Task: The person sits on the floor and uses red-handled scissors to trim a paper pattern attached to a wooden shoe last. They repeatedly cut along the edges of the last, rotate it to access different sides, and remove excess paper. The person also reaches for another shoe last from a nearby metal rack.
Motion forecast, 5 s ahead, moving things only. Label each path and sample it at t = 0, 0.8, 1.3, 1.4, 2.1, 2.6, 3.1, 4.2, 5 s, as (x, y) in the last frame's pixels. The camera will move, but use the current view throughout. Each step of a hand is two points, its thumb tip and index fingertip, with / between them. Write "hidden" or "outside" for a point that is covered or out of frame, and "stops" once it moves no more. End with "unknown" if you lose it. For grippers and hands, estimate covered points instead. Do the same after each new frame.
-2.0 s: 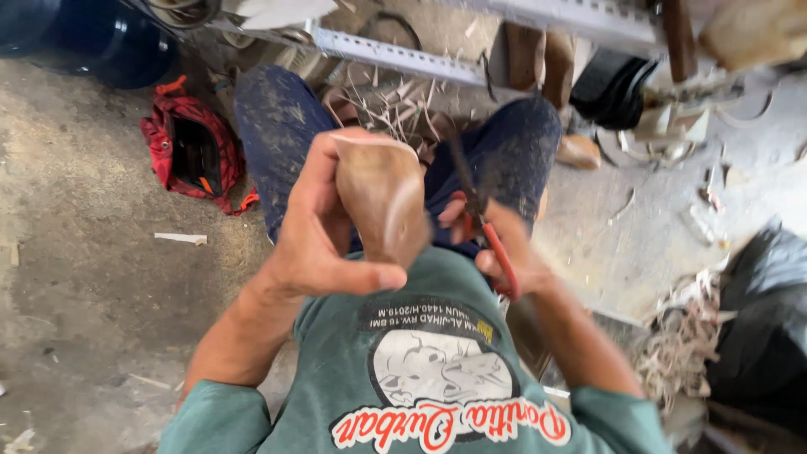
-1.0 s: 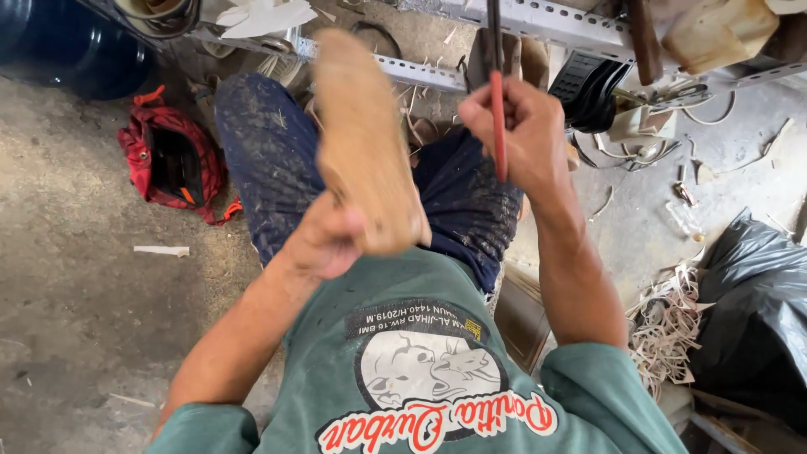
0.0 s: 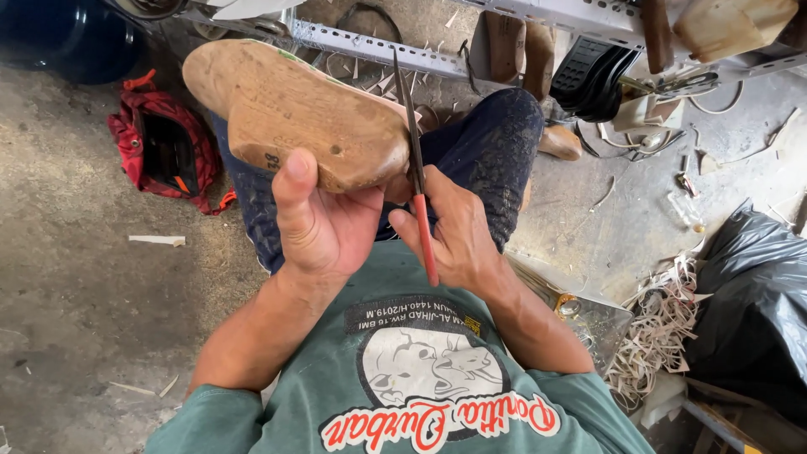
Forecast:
red-handled scissors: (417, 189) (427, 200) (429, 210) (428, 211) (427, 218) (434, 234) (423, 231) (429, 226) (435, 228)
light wooden shoe last with trimmed paper sole: (303, 116) (288, 109) (287, 109) (287, 110) (306, 113) (310, 127) (319, 132) (342, 146) (354, 155)
left hand: (299, 150)/(325, 106) (321, 177)/(319, 105) (331, 194)/(313, 104) (330, 194)/(314, 104) (342, 210)/(338, 120) (310, 208)/(330, 130) (297, 126)/(343, 89) (328, 169)/(366, 130) (341, 190)/(375, 161)
right hand: (396, 212)/(406, 208) (404, 225)/(417, 235) (410, 236)/(421, 245) (409, 238)/(421, 246) (412, 249)/(425, 257) (420, 254)/(436, 264) (406, 252)/(418, 266) (412, 247)/(429, 256) (409, 238)/(432, 250)

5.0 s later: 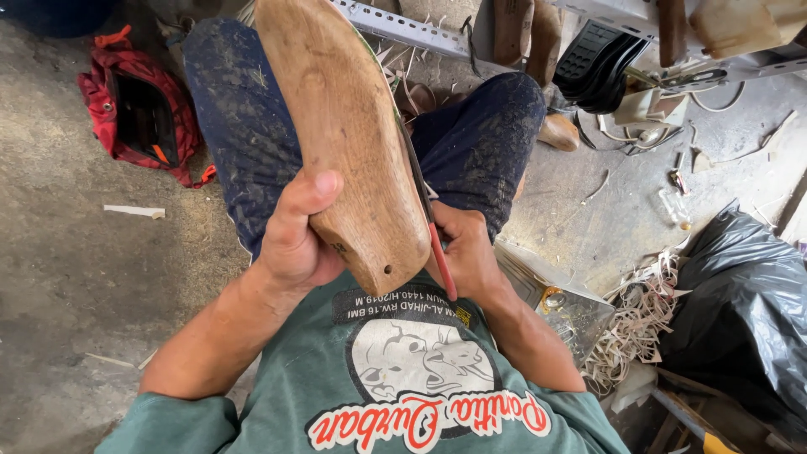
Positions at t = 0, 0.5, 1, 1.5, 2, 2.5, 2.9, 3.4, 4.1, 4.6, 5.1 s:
red-handled scissors: (431, 221) (436, 216) (439, 208) (453, 191) (458, 189) (472, 197) (472, 204) (463, 192) (508, 175) (524, 178) (552, 179)
light wooden shoe last with trimmed paper sole: (349, 141) (360, 145) (372, 155) (369, 149) (338, 111) (327, 114) (351, 114) (418, 114) outside outside hidden
left hand: (333, 180)/(371, 149) (346, 188)/(383, 153) (369, 201)/(398, 156) (359, 202)/(396, 147) (274, 71)/(378, 68) (260, 75)/(370, 69) (283, 78)/(397, 82) (389, 120)/(399, 83) outside outside unknown
right hand: (404, 229)/(426, 243) (406, 228)/(430, 244) (412, 230)/(430, 232) (425, 213)/(426, 229) (423, 209)/(412, 211) (457, 209)/(488, 227) (454, 216)/(485, 236) (413, 247)/(443, 191) (484, 179)/(488, 191) (507, 185)/(507, 189) (532, 184)/(531, 193)

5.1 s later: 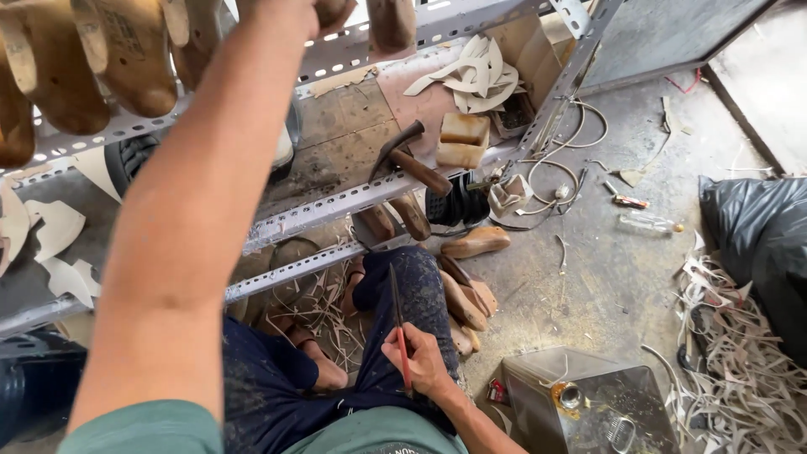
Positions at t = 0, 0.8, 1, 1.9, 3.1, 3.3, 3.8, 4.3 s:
red-handled scissors: (400, 330) (341, 354) (297, 386) (280, 453) (283, 403) (264, 437) stops
brown wooden shoe last with green-printed paper: (312, 168) (273, 405) (231, 438) outside outside outside outside outside
right hand: (384, 345)/(392, 351) (327, 377)/(316, 378) (288, 422)/(285, 420) outside (265, 440)/(277, 419) outside/(271, 438) outside outside/(279, 449)

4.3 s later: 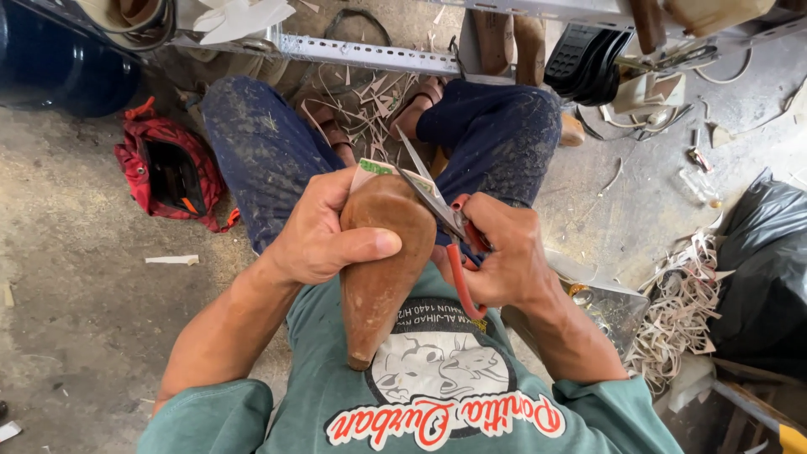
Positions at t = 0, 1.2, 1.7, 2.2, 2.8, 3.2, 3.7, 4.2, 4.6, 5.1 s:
red-handled scissors: (454, 230) (501, 230) (535, 238) (569, 237) (587, 151) (491, 163) (441, 204) (428, 202) (426, 202) (431, 219)
brown wooden shoe last with green-printed paper: (383, 265) (405, 280) (411, 287) (412, 290) (462, 213) (374, 109) (242, 117) (237, 133) (233, 129) (221, 115)
left hand: (393, 239)/(398, 204) (442, 263)/(467, 212) (456, 278)/(480, 227) (462, 277)/(455, 250) (370, 153)/(374, 128) (438, 193)/(434, 165) (353, 160)/(334, 118) (351, 166)/(331, 126) (351, 170)/(330, 131) (350, 176)/(323, 121)
right hand: (433, 246)/(467, 242) (488, 277)/(525, 243) (528, 277)/(561, 255) (573, 260)/(608, 244) (557, 182)/(535, 155) (433, 207)/(437, 199) (419, 243)/(415, 220) (402, 240)/(405, 214) (404, 236)/(412, 222) (406, 251)/(415, 243)

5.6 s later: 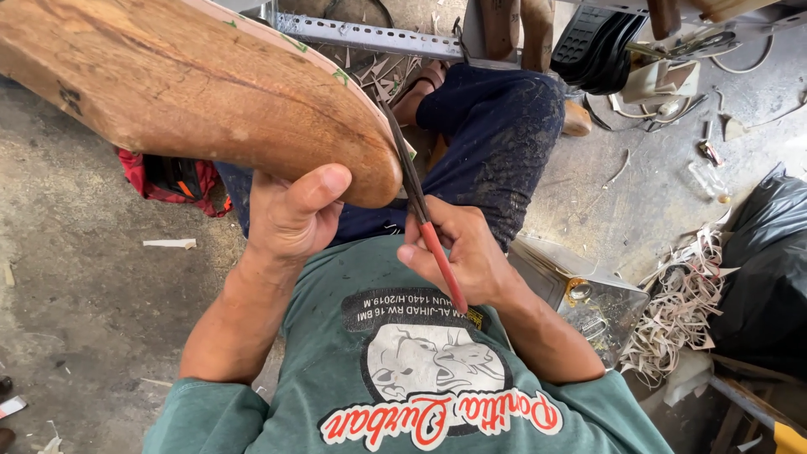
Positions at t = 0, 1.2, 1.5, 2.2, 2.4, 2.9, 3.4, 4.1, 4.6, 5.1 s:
red-handled scissors: (422, 217) (425, 225) (425, 227) (423, 226) (420, 226) (427, 227) (429, 234) stops
brown wooden shoe last with green-printed paper: (208, 95) (246, 115) (254, 119) (284, 125) (288, 134) (296, 143) (297, 148) (327, 169) (329, 174) (337, 191)
left hand: (341, 174)/(313, 116) (368, 230)/(354, 159) (365, 241)/(357, 176) (360, 259)/(361, 195) (365, 263)/(367, 201) (367, 273)/(375, 215) (362, 290)/(372, 236) (277, 155)/(323, 119) (280, 162)/(329, 123) (284, 160)/(332, 127)
right hand: (403, 249)/(412, 247) (410, 258)/(421, 259) (411, 259)/(424, 261) (408, 265)/(419, 262) (408, 254)/(420, 256) (409, 259)/(420, 257) (418, 262)/(435, 269) (414, 265)/(426, 273) (413, 269)/(436, 285) (412, 263)/(430, 271)

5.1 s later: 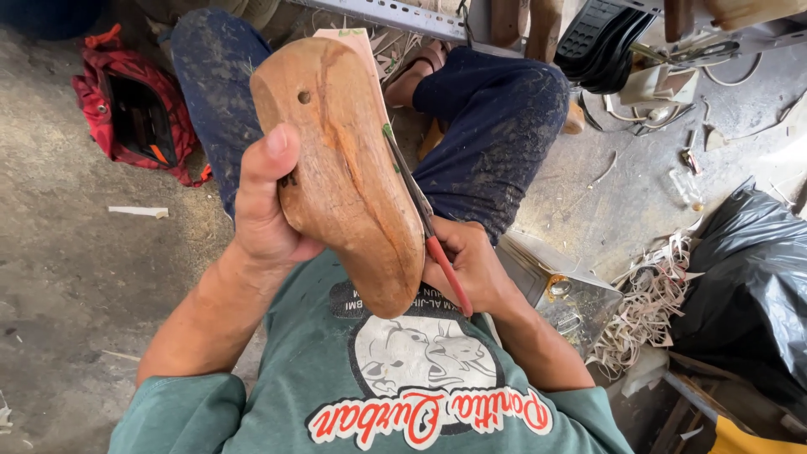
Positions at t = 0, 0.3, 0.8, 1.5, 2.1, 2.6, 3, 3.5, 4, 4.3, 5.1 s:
red-handled scissors: (427, 230) (431, 232) (434, 226) (439, 214) (436, 194) (480, 152) (479, 146) (446, 169) (425, 191) (421, 181) (445, 170)
brown wooden shoe last with green-printed paper: (343, 174) (349, 180) (361, 184) (380, 195) (387, 206) (372, 183) (323, 98) (373, 122) (368, 192) (366, 190) (350, 178)
left hand: (287, 135)/(343, 102) (290, 133)/(348, 105) (309, 152)/(365, 131) (340, 172)/(385, 146) (357, 180)/(394, 139) (339, 153)/(370, 139) (288, 67)/(356, 40) (318, 129)/(335, 51) (336, 184)/(378, 119) (330, 188)/(381, 122) (317, 202)/(369, 100)
right hand: (411, 255)/(429, 264) (413, 258)/(430, 269) (410, 252)/(427, 257) (407, 232)/(426, 240) (404, 212)/(427, 218) (457, 174)/(467, 181) (458, 163)/(476, 186) (388, 220)/(415, 176) (415, 215)/(402, 214) (409, 218)/(407, 205) (424, 213)/(423, 182)

